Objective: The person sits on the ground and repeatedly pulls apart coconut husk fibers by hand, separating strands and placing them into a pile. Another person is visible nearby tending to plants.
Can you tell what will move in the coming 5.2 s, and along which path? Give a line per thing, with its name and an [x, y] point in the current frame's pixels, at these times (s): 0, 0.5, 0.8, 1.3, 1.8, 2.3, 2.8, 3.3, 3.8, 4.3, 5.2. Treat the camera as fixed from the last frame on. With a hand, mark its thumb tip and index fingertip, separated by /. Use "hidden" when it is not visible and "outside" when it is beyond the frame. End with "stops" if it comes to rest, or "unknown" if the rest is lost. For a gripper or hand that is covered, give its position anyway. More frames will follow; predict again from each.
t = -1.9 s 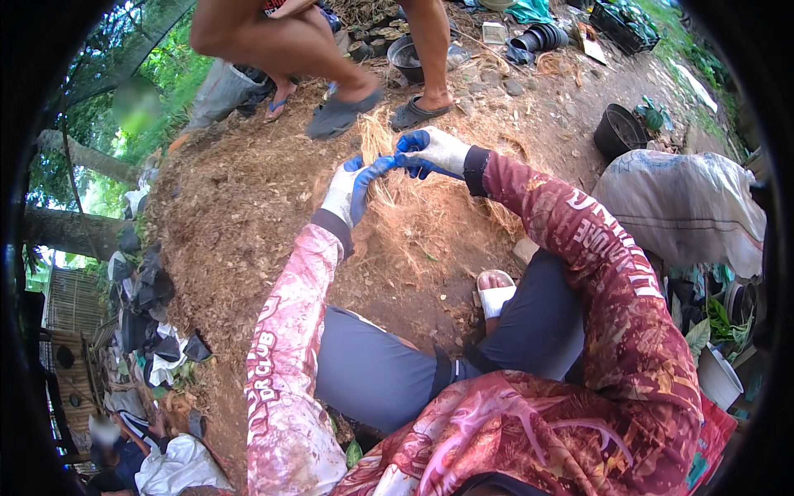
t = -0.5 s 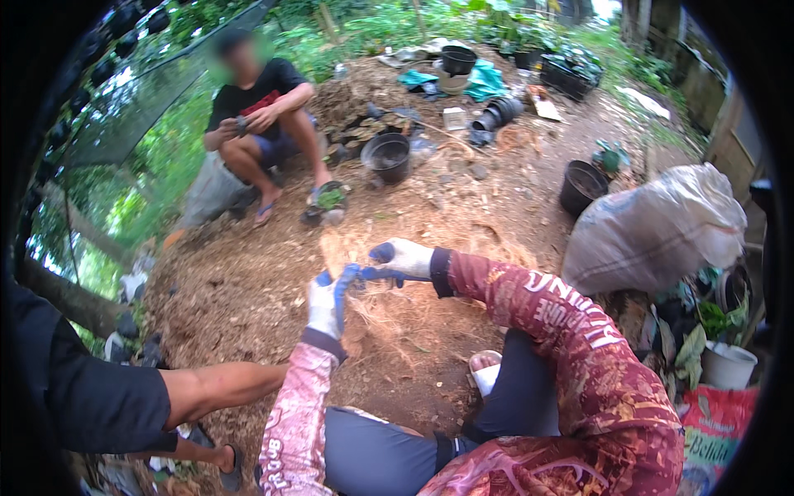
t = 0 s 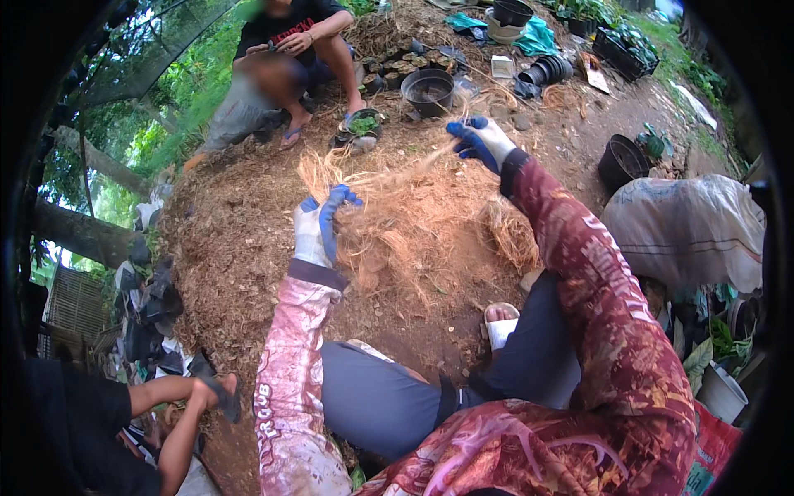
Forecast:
bunch of pale coconut fibers: [325, 176] [364, 170] [358, 174] [362, 171] [363, 177] [366, 178] [389, 167] [401, 164] [389, 158] [447, 127] [451, 137]
left hand: [346, 187]/[349, 188] [373, 192]/[374, 189] [372, 190]/[370, 189] [377, 193]/[375, 182] [374, 194]/[377, 190] [375, 196]/[376, 191] [372, 192]/[374, 188] [365, 186]/[363, 185] [354, 189]/[353, 183] [348, 194]/[349, 190] [343, 186]/[341, 181]
right hand: [447, 123]/[447, 131] [388, 190]/[399, 190] [390, 182]/[398, 184] [383, 191]/[392, 192] [392, 168]/[398, 175] [440, 129]/[445, 132] [391, 171]/[394, 171] [417, 139]/[421, 142] [398, 169]/[402, 171] [445, 131]/[440, 131] [443, 122]/[444, 127]

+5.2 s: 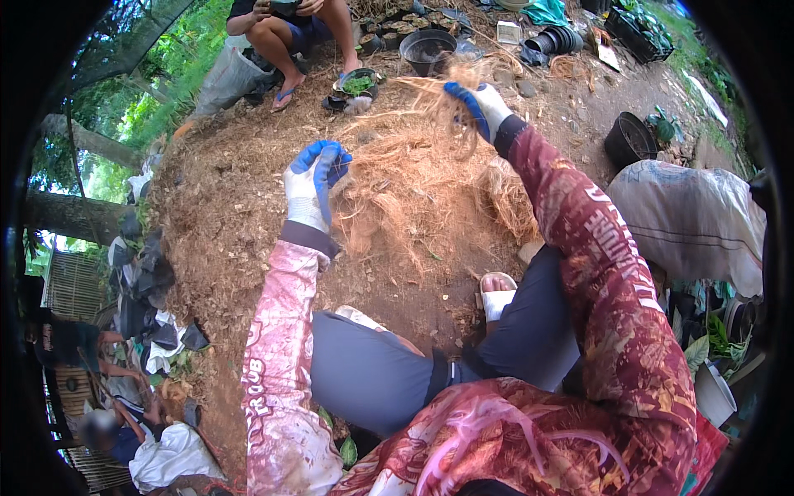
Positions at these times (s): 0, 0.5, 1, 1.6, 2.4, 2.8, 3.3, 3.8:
bunch of pale coconut fibers: [452, 97] [373, 122] [384, 125] [388, 127] [485, 85] [386, 136] [490, 119] [523, 197]
left hand: [332, 146]/[330, 141] [372, 147]/[371, 148] [381, 152]/[373, 159] [387, 150]/[383, 155] [342, 156]/[340, 162] [389, 156]/[389, 156] [380, 212]/[373, 204] [366, 229]/[357, 220]
right hand: [443, 81]/[444, 86] [377, 137]/[378, 131] [390, 141]/[394, 133] [394, 145]/[393, 136] [484, 73]/[484, 77] [396, 181]/[389, 148] [488, 142]/[500, 132] [502, 237]/[515, 200]

